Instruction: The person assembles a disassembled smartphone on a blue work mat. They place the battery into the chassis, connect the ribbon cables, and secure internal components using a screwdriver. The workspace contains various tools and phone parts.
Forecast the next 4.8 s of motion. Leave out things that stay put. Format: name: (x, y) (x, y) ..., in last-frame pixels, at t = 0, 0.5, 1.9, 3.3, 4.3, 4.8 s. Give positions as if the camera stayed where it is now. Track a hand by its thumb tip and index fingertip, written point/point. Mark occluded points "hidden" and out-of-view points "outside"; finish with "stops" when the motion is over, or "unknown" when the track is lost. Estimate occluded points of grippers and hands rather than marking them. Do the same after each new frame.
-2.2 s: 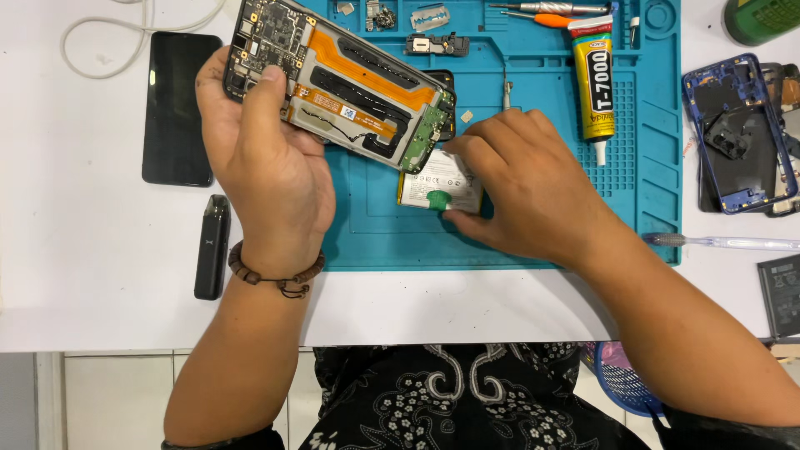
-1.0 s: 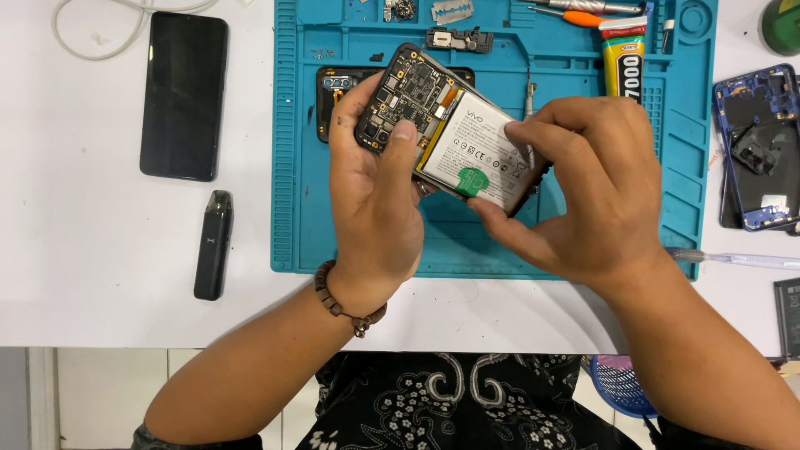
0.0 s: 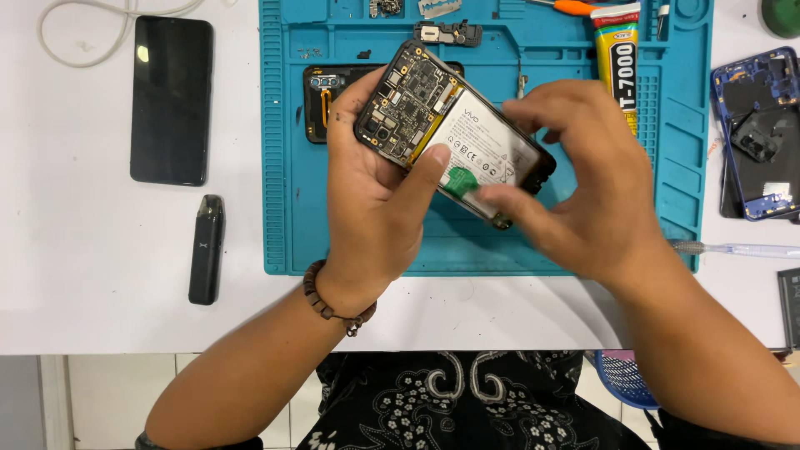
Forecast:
open smartphone chassis: (454, 134) (472, 145) (501, 179) (523, 224) (490, 209) (486, 221)
white phone battery with green tab: (478, 154) (493, 168) (514, 214) hidden (495, 233) (490, 247)
left hand: (440, 149)/(385, 79) (475, 166)/(417, 73) (499, 211)/(483, 124) (495, 241)/(508, 206) (481, 183)/(481, 186) (480, 182)/(477, 195)
right hand: (478, 191)/(510, 107) (521, 162)/(524, 143) (520, 166)/(519, 169) (525, 224)/(523, 210) (511, 195)/(509, 199) (510, 197)/(516, 206)

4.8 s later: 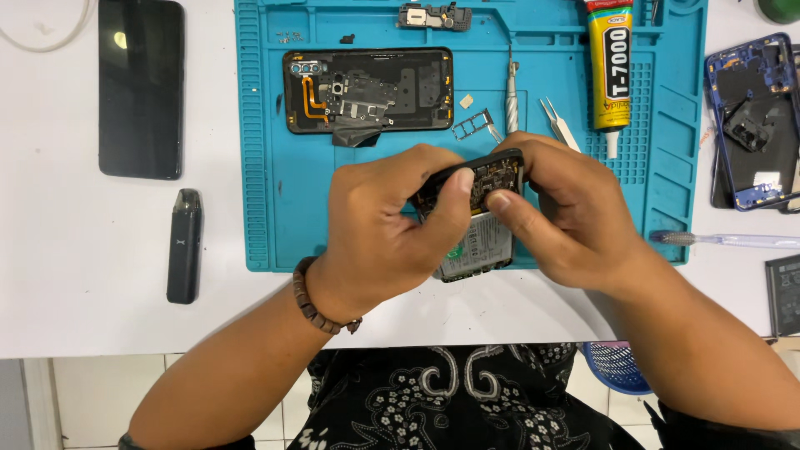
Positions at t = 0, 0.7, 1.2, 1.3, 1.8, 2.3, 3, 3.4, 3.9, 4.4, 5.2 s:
open smartphone chassis: (471, 215) (484, 225) (482, 221) (483, 224) (530, 175) (446, 208) (394, 232) (334, 256) (323, 235) (323, 241) (388, 238)
white phone battery with green tab: (475, 243) (494, 253) (490, 250) (492, 253) (527, 205) (457, 239) (402, 260) (350, 279) (346, 251) (342, 259) (402, 259)
black motherboard cover plate: (359, 103) (359, 103) (359, 103) (359, 103) (359, 103) (359, 103) (359, 103) (359, 103) (344, 96) (356, 94) (457, 124)
left hand: (464, 175)/(462, 189) (479, 182)/(477, 165) (337, 70)/(340, 63) (274, 51)/(324, 103) (69, 37)/(172, 110) (228, 280)/(260, 307) (277, 268)/(222, 204) (336, 270)/(296, 223) (300, 243)/(274, 200) (301, 248)/(274, 199) (371, 243)/(350, 183)
right hand: (496, 190)/(503, 199) (495, 191)/(499, 204) (497, 182)/(487, 189) (501, 180)/(492, 196) (562, 127)/(537, 121) (466, 166)/(469, 185) (411, 185)/(399, 192) (340, 217)/(333, 208) (367, 111)/(365, 52) (378, 83)/(379, 57) (476, 140)/(479, 120)

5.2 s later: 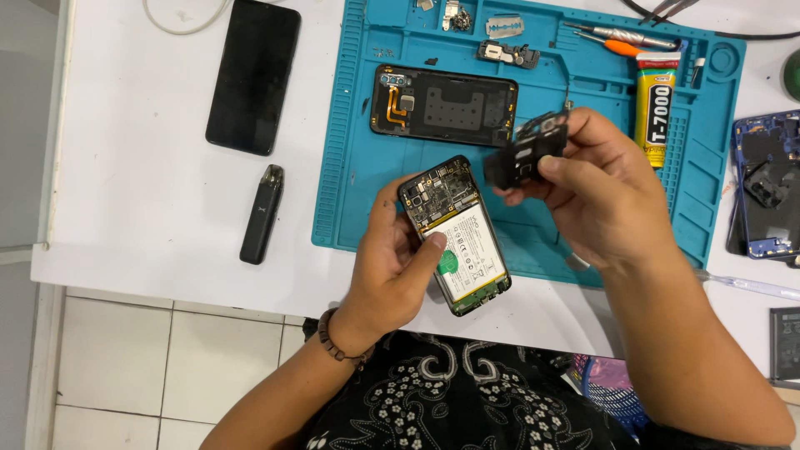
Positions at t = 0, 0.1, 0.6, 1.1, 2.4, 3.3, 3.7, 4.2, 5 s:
open smartphone chassis: (455, 235) (458, 236) (457, 239) (464, 248) (472, 253) (468, 257) (472, 259) (473, 261) (434, 214)
white phone battery with green tab: (465, 254) (469, 255) (468, 257) (471, 272) (480, 279) (473, 282) (478, 283) (484, 284) (451, 218)
black motherboard cover plate: (530, 149) (535, 144) (492, 175) (460, 213) (464, 222) (464, 225) (468, 227) (461, 227) (399, 209)
left hand: (441, 236)/(429, 184) (445, 236)/(434, 185) (445, 235)/(433, 182) (430, 238)/(442, 183) (441, 236)/(453, 209) (435, 225)/(451, 208) (437, 227)/(456, 218) (447, 221)/(444, 231) (390, 207)/(382, 198)
right hand: (544, 164)/(549, 148) (540, 167)/(538, 139) (514, 190)/(507, 141) (486, 207)/(482, 176) (488, 195)/(499, 189) (490, 201)/(483, 191) (488, 206)/(482, 206) (486, 207)/(474, 209) (470, 268)/(473, 178)

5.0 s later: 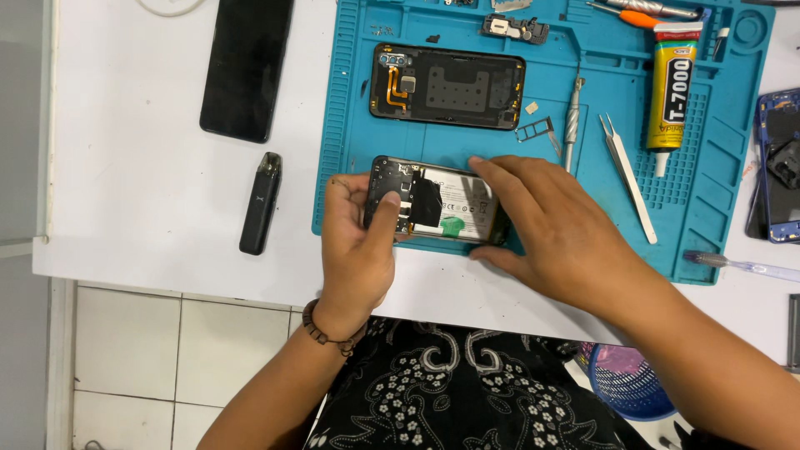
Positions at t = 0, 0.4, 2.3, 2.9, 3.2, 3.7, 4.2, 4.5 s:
open smartphone chassis: (438, 201) (440, 203) (401, 204) stops
white phone battery with green tab: (455, 205) (456, 207) (433, 212) stops
black motherboard cover plate: (400, 196) (398, 197) (387, 195) (378, 196) (381, 198) (384, 201) (462, 166) (457, 168)
left hand: (391, 195)/(383, 186) (394, 200)/(384, 156) (363, 221)/(376, 189) (344, 236)/(352, 220) (348, 236)/(353, 216) (357, 230)/(346, 194) (360, 239)/(358, 227) (363, 237)/(359, 225)

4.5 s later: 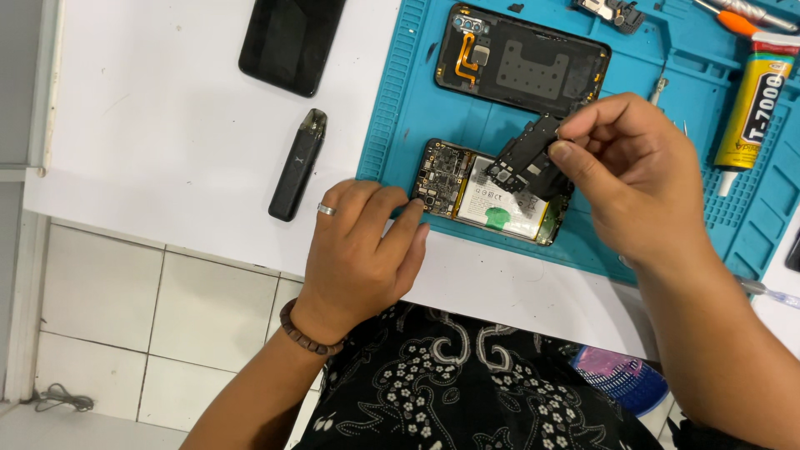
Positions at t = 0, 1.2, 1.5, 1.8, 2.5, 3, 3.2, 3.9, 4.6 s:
black motherboard cover plate: (532, 160) (446, 180) (445, 179) (444, 179) (443, 177) (444, 179) (441, 179) (449, 178) (448, 183)
left hand: (424, 222)/(419, 207) (407, 202)/(409, 206) (405, 200)/(409, 205) (409, 203)/(411, 206) (408, 202)/(410, 209) (411, 200)/(412, 207) (411, 202)/(412, 209) (441, 210)/(432, 183) (441, 208)/(431, 188)
right hand: (557, 144)/(569, 133) (450, 188)/(457, 153) (448, 184)/(455, 147) (447, 185)/(456, 146) (445, 200)/(454, 150) (440, 198)/(453, 147) (442, 207)/(450, 162) (462, 220)/(460, 180) (468, 223)/(462, 188)

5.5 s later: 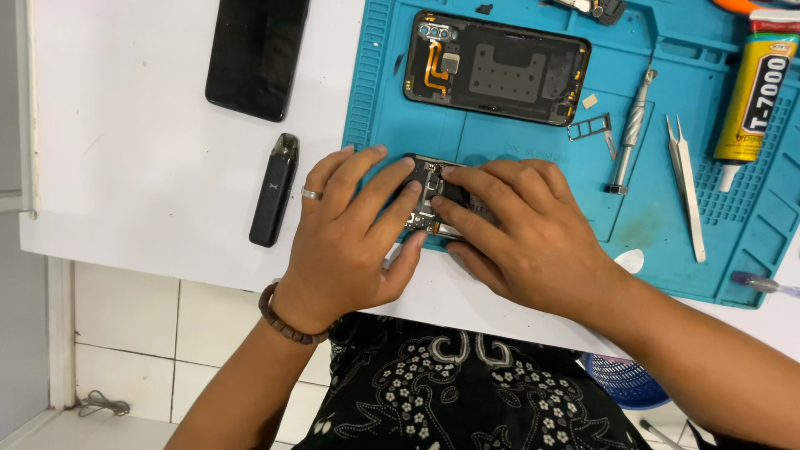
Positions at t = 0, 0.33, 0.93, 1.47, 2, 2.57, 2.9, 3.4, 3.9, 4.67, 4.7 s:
silver precision screwdriver: (635, 124) (635, 124) (635, 124) (635, 124) (660, 113) (785, 140) (782, 124) (798, 123) (740, 98) outside outside
left hand: (425, 229)/(418, 190) (418, 226)/(415, 187) (420, 222)/(412, 192) (426, 222)/(415, 184) (409, 213)/(404, 180) (418, 194)/(413, 159) (445, 141)/(440, 78) (450, 107)/(475, 1) (452, 106)/(466, 13) (392, 51)/outside (393, 50)/outside
right hand: (444, 239)/(439, 204) (442, 241)/(442, 202) (444, 240)/(442, 203) (629, 167)/(671, 139) (650, 155)/(674, 113) (792, 135)/outside outside outside (734, 97)/outside outside outside

